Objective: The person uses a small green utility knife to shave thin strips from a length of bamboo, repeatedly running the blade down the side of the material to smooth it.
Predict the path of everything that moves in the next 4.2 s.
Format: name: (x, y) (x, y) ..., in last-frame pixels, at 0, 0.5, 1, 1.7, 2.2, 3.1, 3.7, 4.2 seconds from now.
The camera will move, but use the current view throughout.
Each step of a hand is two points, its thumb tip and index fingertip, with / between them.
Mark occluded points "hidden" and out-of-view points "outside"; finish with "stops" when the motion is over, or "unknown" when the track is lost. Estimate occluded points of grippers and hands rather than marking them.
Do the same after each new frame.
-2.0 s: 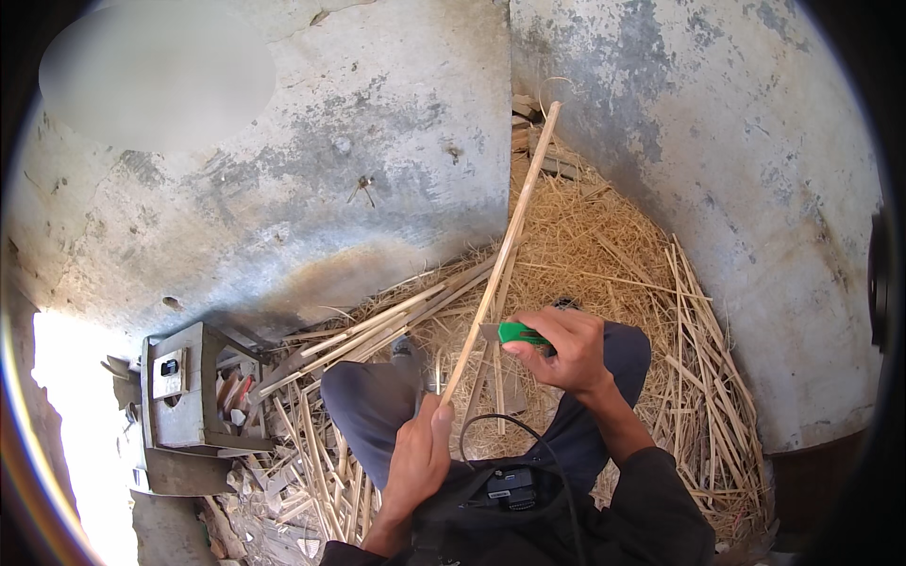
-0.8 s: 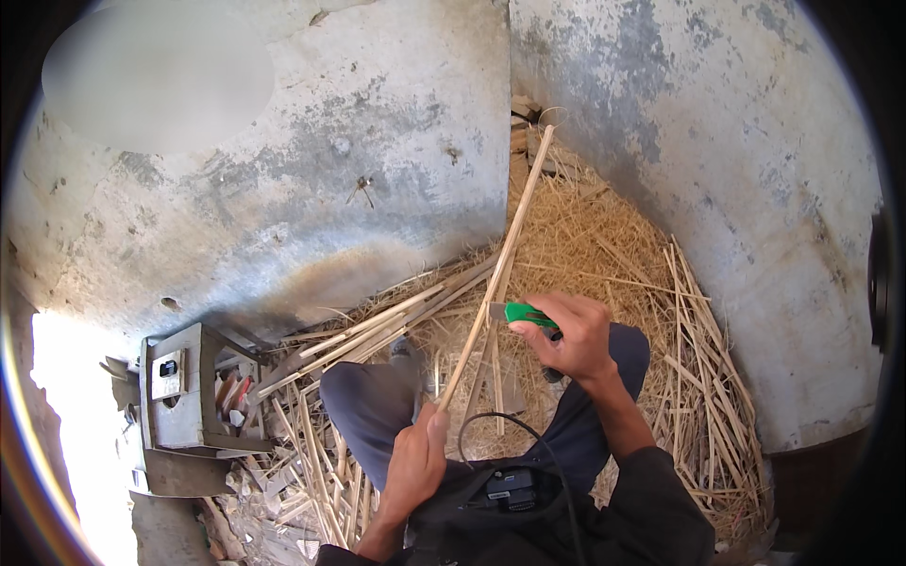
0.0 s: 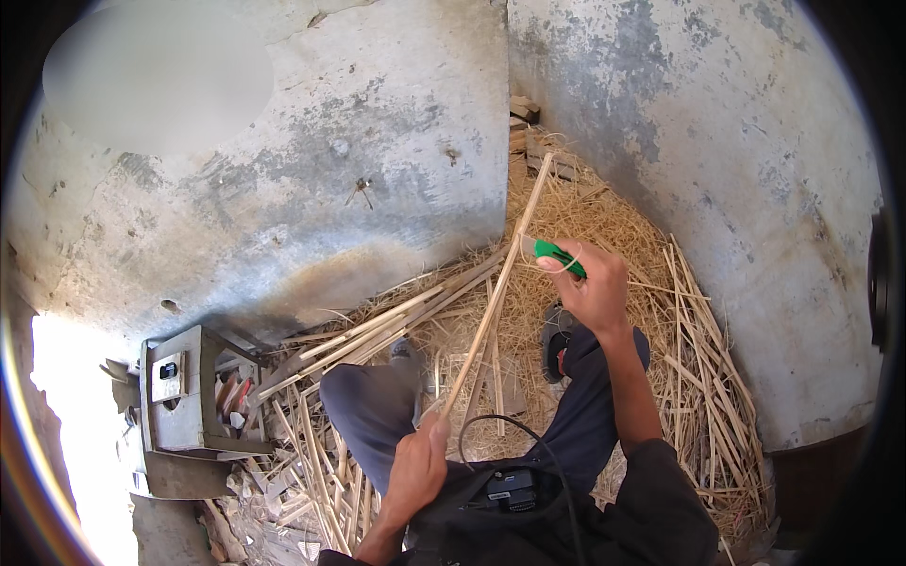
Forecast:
long bamboo strip: (494, 301) (489, 304) (477, 313) (489, 302) (493, 312) (484, 258) (488, 253) (480, 253)
green utility knife: (552, 253) (552, 228) (604, 235) (532, 288) (550, 277) (488, 353) stops
left hand: (442, 423)/(442, 432) (437, 423)/(440, 432) (425, 422)/(440, 441) (438, 385)/(466, 405) (431, 454)/(430, 434) (442, 395)/(447, 386) (440, 388)/(447, 368) (437, 389)/(444, 366)
right hand: (540, 259)/(551, 244) (543, 229)/(550, 220) (591, 227)/(602, 238) (500, 300)/(492, 301) (518, 280)/(511, 287) (478, 367)/(484, 346) (474, 374)/(479, 346) (471, 371)/(473, 339)

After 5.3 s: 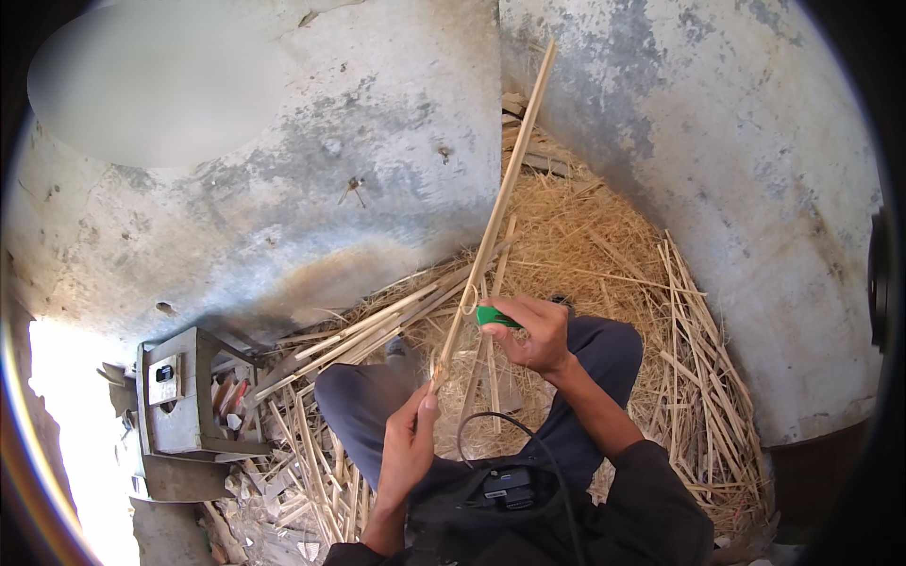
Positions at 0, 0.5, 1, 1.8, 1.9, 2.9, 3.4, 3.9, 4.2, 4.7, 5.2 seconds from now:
long bamboo strip: (481, 259) (482, 264) (482, 276) (498, 295) (497, 295) (447, 285) (467, 252) (482, 252) stops
green utility knife: (493, 317) (499, 307) (515, 276) (571, 171) (570, 171) (555, 238) (509, 324) (483, 372) stops
left hand: (431, 397)/(437, 379) (429, 406)/(435, 390) (426, 418)/(431, 401) (425, 438)/(435, 427) (424, 438)/(435, 428) (403, 424)/(410, 413) (422, 403)/(425, 383) (440, 406)/(435, 378) (439, 407)/(433, 378) (440, 409)/(432, 381) (440, 410)/(433, 385)
right hand: (480, 329)/(487, 304) (490, 312)/(497, 291) (505, 284)/(511, 265) (561, 169)/(564, 164) (561, 167)/(565, 163) (554, 248)/(557, 252) (498, 331)/(502, 314) (469, 391)/(479, 361) (467, 391)/(479, 360) (465, 390)/(484, 360) (466, 386)/(486, 356)

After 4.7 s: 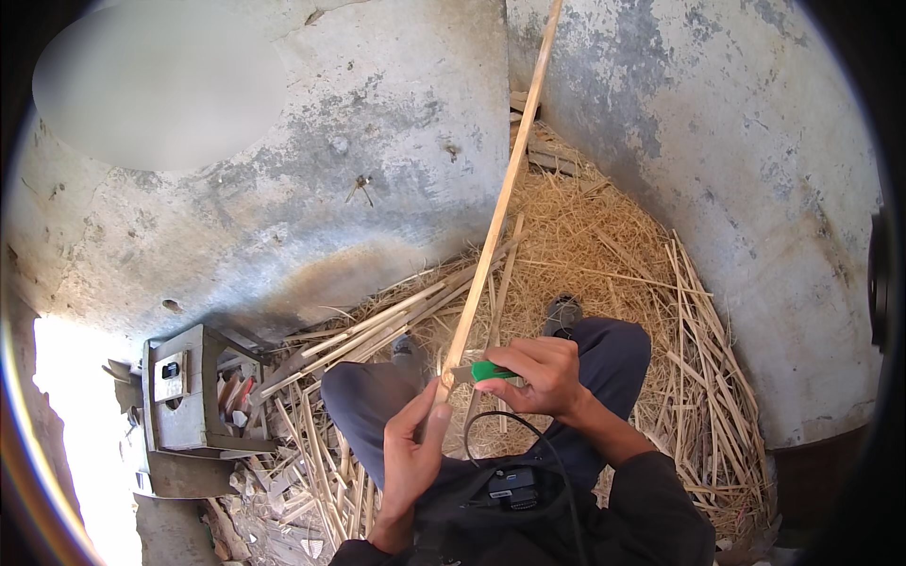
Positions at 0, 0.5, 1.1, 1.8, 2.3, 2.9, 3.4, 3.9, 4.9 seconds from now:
long bamboo strip: (487, 250) (489, 253) (509, 266) (520, 253) (520, 249) (511, 249) (496, 252) (491, 270) (502, 255)
green utility knife: (490, 371) (491, 368) (539, 296) (533, 306) (531, 310) (526, 317) (513, 321) (583, 234) (500, 364)
left hand: (447, 408)/(439, 380) (446, 409)/(440, 384) (451, 424)/(448, 399) (437, 397)/(453, 386) (469, 366)/(474, 338) (464, 378)/(458, 344) (452, 385)/(446, 356) (435, 406)/(435, 381) (453, 398)/(445, 369)
right hand: (472, 389)/(491, 359) (473, 385)/(493, 356) (519, 303)/(532, 288) (514, 316)/(527, 297) (512, 321)/(526, 301) (507, 329)/(525, 307) (497, 331)/(515, 311) (574, 232)/(581, 232) (482, 379)/(501, 354)

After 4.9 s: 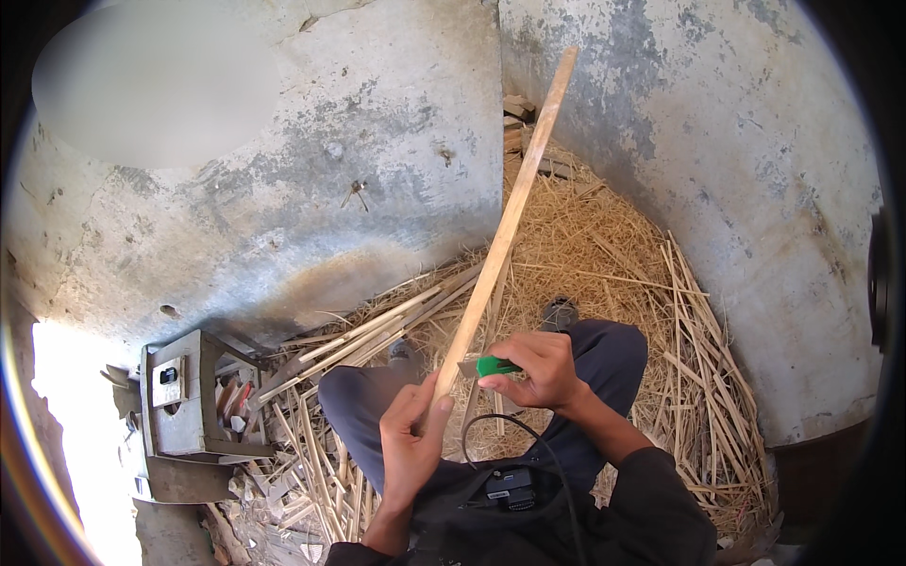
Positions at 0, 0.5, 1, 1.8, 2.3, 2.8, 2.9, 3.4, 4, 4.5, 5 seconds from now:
long bamboo strip: (495, 259) (498, 261) (509, 279) (509, 292) (501, 306) (529, 315) (534, 323) (478, 293) (493, 286) stops
green utility knife: (494, 366) (509, 336) (537, 303) (558, 271) (571, 232) (624, 179) (627, 188) (563, 247) (519, 288) (531, 271) (559, 263)
left hand: (449, 400)/(440, 372) (449, 405)/(440, 377) (450, 419)/(446, 393) (444, 431)/(444, 407) (442, 443)/(443, 422) (440, 458)/(441, 441) (442, 460)/(443, 443) (418, 422)/(437, 442) (423, 422)/(450, 427) (423, 428)/(448, 445) (431, 425)/(456, 422)
right hand: (476, 381)/(495, 356) (488, 350)/(505, 329) (516, 313)/(530, 299) (536, 275)/(544, 268) (560, 229)/(565, 231) (606, 166)/(610, 171) (605, 178)/(611, 184) (552, 252)/(560, 250) (504, 301)/(514, 281) (515, 283)/(524, 266) (533, 266)/(524, 256)

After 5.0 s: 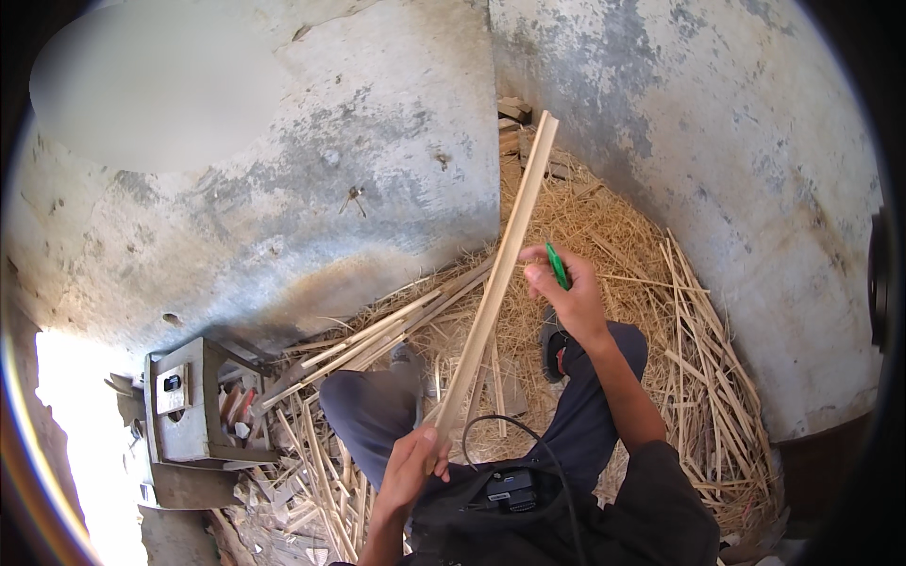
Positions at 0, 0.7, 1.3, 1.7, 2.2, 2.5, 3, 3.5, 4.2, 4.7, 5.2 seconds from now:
long bamboo strip: (494, 293) (500, 286) (488, 269) (485, 260) (470, 256) (459, 259) (454, 264) (460, 270) (457, 276) (488, 297) (489, 283)
green utility knife: (555, 263) (554, 261) (506, 349) (492, 368) (477, 381) (474, 380) (470, 378) (479, 367) (484, 347) (540, 281) (517, 346)
left hand: (430, 428)/(456, 424) (451, 427)/(464, 421) (449, 414)/(460, 412) (451, 414)/(460, 404) (465, 411)/(457, 396) (462, 402)/(454, 394) (452, 398)/(436, 399) (453, 404)/(436, 407) (447, 414)/(426, 411) (446, 430)/(424, 433) (444, 416)/(428, 425)
right hand: (529, 268)/(520, 258) (513, 275)/(511, 262) (490, 367)/(492, 335) (476, 388)/(479, 352) (469, 394)/(465, 366) (464, 395)/(465, 364) (459, 393)/(464, 361) (466, 380)/(474, 352) (471, 359)/(479, 334) (531, 281)/(530, 282) (498, 356)/(510, 335)

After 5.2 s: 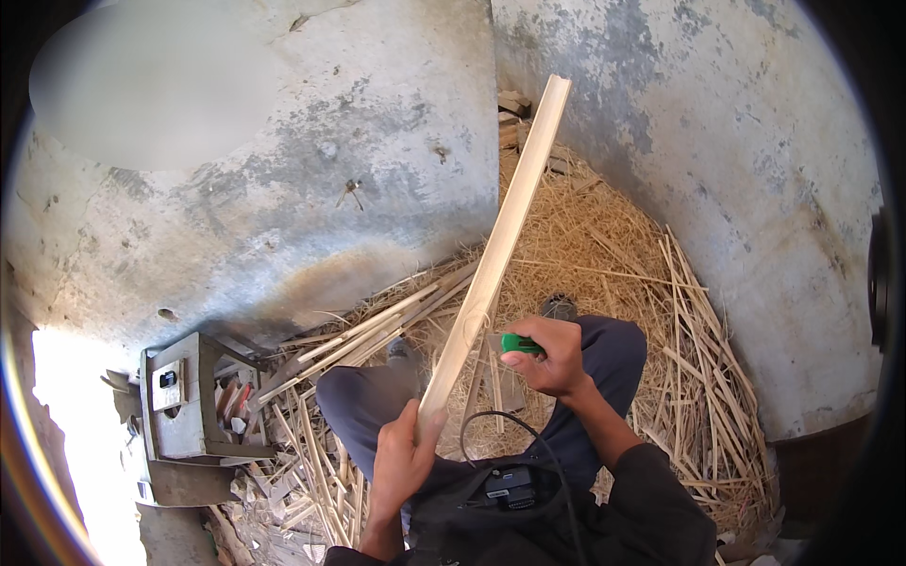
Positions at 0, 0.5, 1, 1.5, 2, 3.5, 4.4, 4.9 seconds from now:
long bamboo strip: (488, 279) (500, 278) (509, 278) (505, 277) (504, 278) (498, 291) (499, 300) (501, 308)
green utility knife: (517, 344) (517, 334) (523, 339) (518, 338) (519, 333) (535, 306) (550, 275) (582, 212)
left hand: (443, 414)/(426, 423) (444, 422)/(441, 424) (444, 421)/(447, 446) (445, 429)/(454, 435) (443, 428)/(449, 437) (443, 434)/(441, 414) (443, 443)/(441, 447) (442, 448)/(438, 462)
right hand: (498, 354)/(510, 332) (495, 346)/(511, 323) (498, 355)/(516, 329) (494, 353)/(515, 328) (496, 347)/(516, 323) (511, 321)/(522, 302) (533, 281)/(543, 266) (567, 208)/(571, 202)

